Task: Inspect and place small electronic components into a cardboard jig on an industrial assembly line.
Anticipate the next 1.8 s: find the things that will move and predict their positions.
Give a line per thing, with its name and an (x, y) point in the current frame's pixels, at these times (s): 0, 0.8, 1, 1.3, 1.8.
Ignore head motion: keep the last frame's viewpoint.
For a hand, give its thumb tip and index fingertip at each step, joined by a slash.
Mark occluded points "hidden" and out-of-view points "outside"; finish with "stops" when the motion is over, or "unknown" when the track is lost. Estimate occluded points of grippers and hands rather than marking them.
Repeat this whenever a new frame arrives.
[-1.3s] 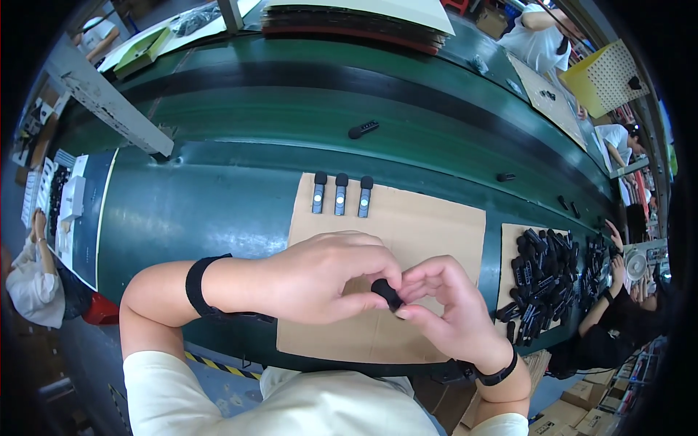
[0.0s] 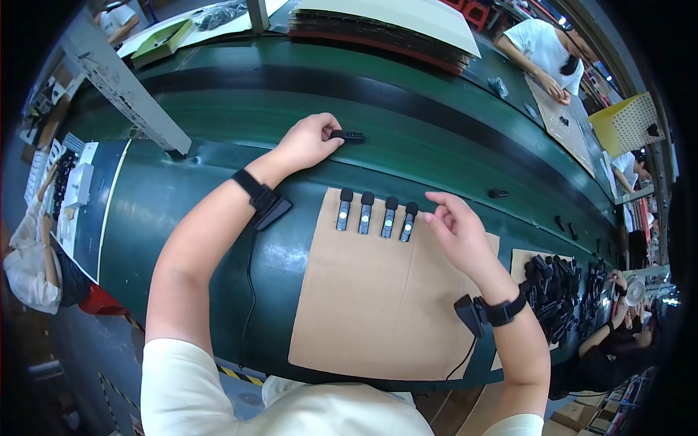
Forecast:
small black clip-on microphone: (347, 136) (431, 306) (413, 317) (412, 312) (401, 321)
left hand: (339, 145)/(334, 135) (404, 311)/(419, 286) (390, 320)/(407, 300) (395, 322)/(406, 295) (384, 318)/(384, 296)
right hand: (429, 220)/(429, 197) (428, 326)/(446, 296) (414, 333)/(430, 303) (411, 330)/(423, 304) (394, 343)/(419, 306)

